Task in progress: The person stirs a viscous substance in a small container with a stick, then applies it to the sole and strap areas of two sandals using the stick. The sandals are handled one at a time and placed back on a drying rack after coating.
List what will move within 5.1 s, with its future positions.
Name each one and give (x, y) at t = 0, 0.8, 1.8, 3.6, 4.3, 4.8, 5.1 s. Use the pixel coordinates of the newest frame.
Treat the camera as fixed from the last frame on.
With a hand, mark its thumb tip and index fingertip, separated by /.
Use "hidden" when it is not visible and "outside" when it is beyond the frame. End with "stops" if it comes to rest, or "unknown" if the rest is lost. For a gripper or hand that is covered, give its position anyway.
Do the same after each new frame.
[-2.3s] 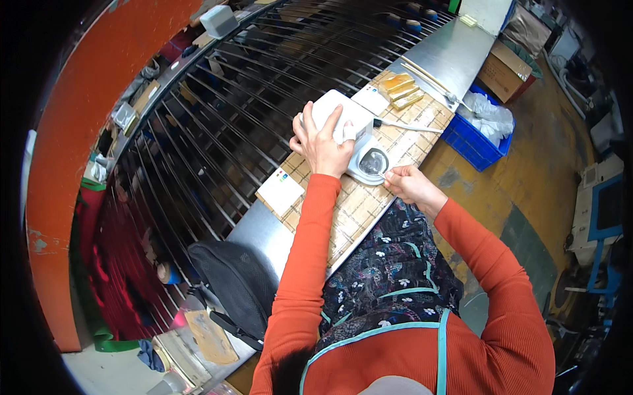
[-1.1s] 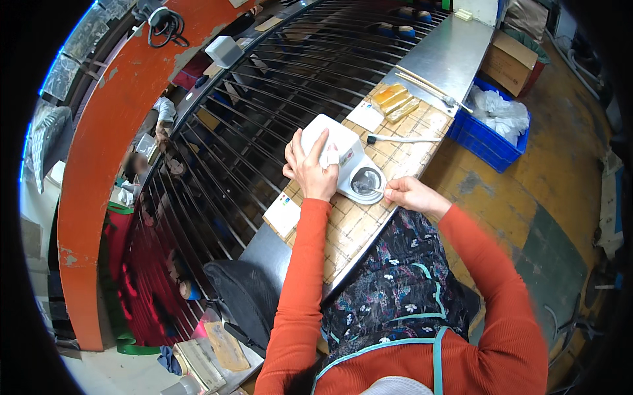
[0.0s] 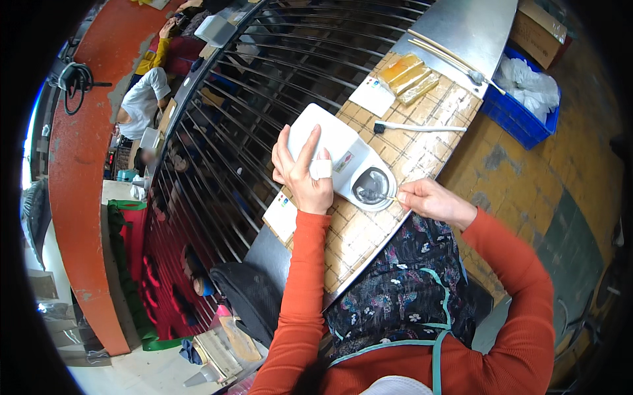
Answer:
wooden swab stick with gray and white cloth-wrapped ends: (402, 201) (412, 202) (410, 196) (413, 195) (413, 194) (415, 200) (420, 193)
left hand: (327, 153)/(318, 129) (331, 155)/(321, 134) (337, 145)/(327, 126) (337, 143)/(326, 122) (335, 141)/(324, 120) (340, 140)/(329, 121) (340, 141)/(328, 121)
right hand: (396, 196)/(404, 210) (399, 201)/(407, 203) (398, 193)/(405, 194) (405, 195)/(411, 198) (409, 192)/(414, 197) (413, 198)/(415, 198) (414, 191)/(419, 194)

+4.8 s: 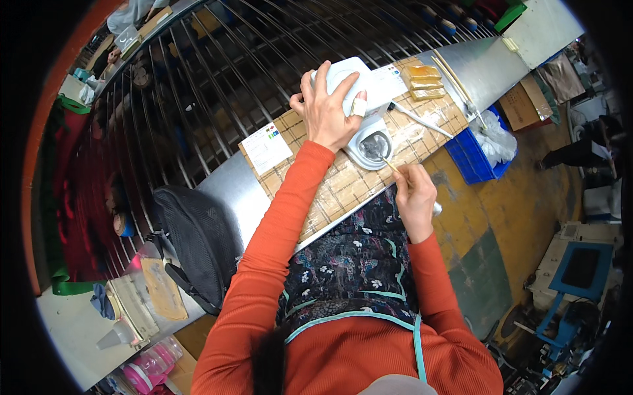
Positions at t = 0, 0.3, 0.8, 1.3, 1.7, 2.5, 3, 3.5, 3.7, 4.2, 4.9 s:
wooden swab stick with gray and white cloth-wrapped ends: (400, 175) (404, 171) (397, 177) (424, 171) (412, 143) (394, 180) (407, 180) (379, 181) (412, 173) (420, 145) (394, 96)
left hand: (361, 99)/(357, 79) (359, 100)/(356, 79) (357, 99)/(353, 80) (353, 99)/(351, 78) (348, 99)/(348, 77) (351, 102)/(347, 72) (346, 101)/(343, 72) (337, 91)/(333, 64) (322, 111)/(313, 89) (349, 146)/(348, 137) (354, 137)/(353, 137)
right hand: (398, 172)/(400, 173) (400, 168)/(402, 171) (396, 171)/(394, 178) (419, 169)/(421, 169) (405, 143)/(400, 141) (388, 175)/(383, 179) (404, 177)/(401, 176) (379, 173)/(371, 171) (415, 168)/(404, 165) (414, 141)/(415, 139) (392, 89)/(388, 90)

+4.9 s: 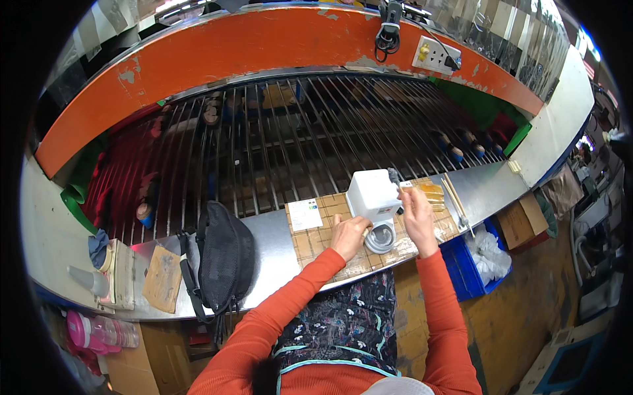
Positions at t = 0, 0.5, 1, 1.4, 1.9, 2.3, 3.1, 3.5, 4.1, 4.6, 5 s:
wooden swab stick with gray and white cloth-wrapped ends: (405, 200) (395, 203) (435, 234) (404, 269) (405, 279) (402, 280) (402, 267) (404, 276) (399, 273) (425, 235) (415, 226)
left hand: (369, 228)/(368, 229) (347, 217)/(349, 212) (334, 212)/(333, 198) (370, 230)/(367, 223) (361, 223)/(360, 224) (373, 225)/(373, 222) (366, 248)/(366, 237) (367, 249)/(368, 237) (386, 211)/(380, 178) (392, 195)/(392, 183) (396, 194)/(397, 186)
right hand: (405, 195)/(402, 195) (396, 197)/(393, 200) (428, 232)/(430, 231) (406, 257)/(398, 261) (407, 272)/(400, 275) (405, 272)/(398, 273) (405, 262)/(397, 264) (410, 262)/(401, 263) (402, 263)/(393, 265) (411, 236)/(409, 235) (403, 233)/(406, 236)

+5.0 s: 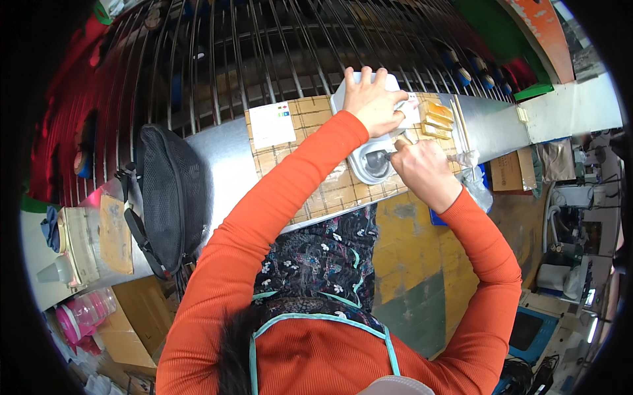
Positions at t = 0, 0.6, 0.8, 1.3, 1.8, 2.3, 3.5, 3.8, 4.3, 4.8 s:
wooden swab stick with gray and white cloth-wrapped ends: (419, 157) (435, 161) (434, 160) (426, 139) (425, 138) (429, 145) (423, 177) (421, 168) stops
left hand: (400, 108)/(401, 98) (413, 110)/(410, 102) (402, 114)/(407, 102) (404, 113)/(408, 103) (405, 113)/(410, 102) (403, 108)/(410, 99) (397, 106)/(400, 100) (389, 106)/(397, 97) (394, 98)/(400, 93) (392, 99)/(400, 92)
right hand: (402, 162)/(405, 168) (419, 166)/(420, 165) (416, 167)/(417, 167) (409, 153)/(407, 155) (422, 151)/(411, 154) (417, 156)/(415, 157) (411, 174)/(412, 167) (414, 171)/(412, 166) (411, 165)/(410, 161) (414, 165)/(412, 161)

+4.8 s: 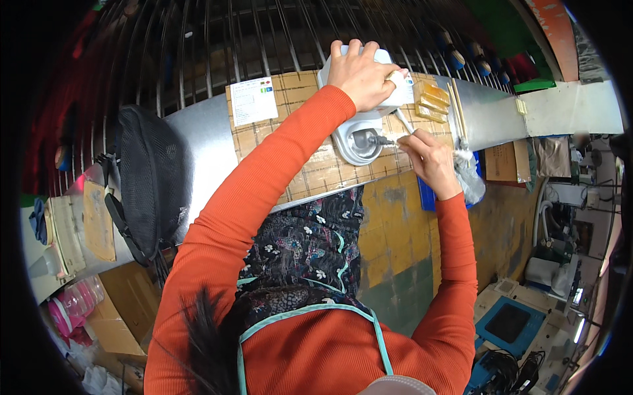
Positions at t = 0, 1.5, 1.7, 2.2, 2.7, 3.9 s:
right hand: (406, 147)/(404, 143) (408, 146)/(406, 146) (401, 148)/(403, 148) (401, 154)/(400, 152) (397, 141)/(401, 141) (391, 149)/(396, 152)

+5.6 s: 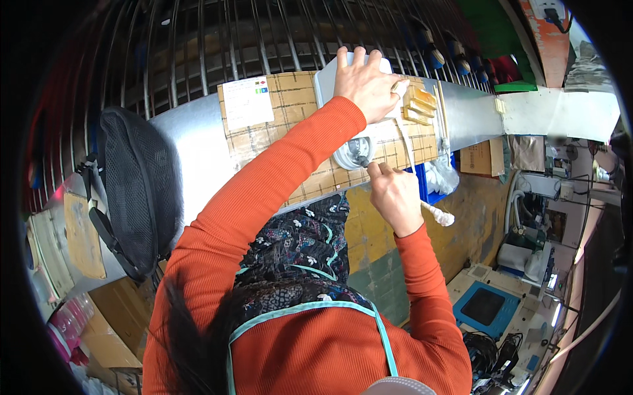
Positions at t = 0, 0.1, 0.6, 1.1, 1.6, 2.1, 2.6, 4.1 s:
wooden swab stick with gray and white cloth-wrapped ends: (401, 191) (400, 191) (388, 182) (370, 177) (375, 182) (377, 180) (360, 186) (355, 169)
left hand: (390, 86)/(394, 78) (389, 87)/(393, 78) (387, 81)/(387, 74) (379, 81)/(381, 73) (386, 79)/(379, 71) (383, 80)/(381, 73) (353, 71)/(355, 50) (314, 133)/(316, 131)
right hand: (376, 178)/(376, 176) (376, 178)/(376, 175) (367, 165)/(372, 170) (361, 168)/(359, 173) (361, 164)/(364, 166) (374, 166)/(370, 167) (364, 172)/(351, 172) (349, 147)/(351, 138)

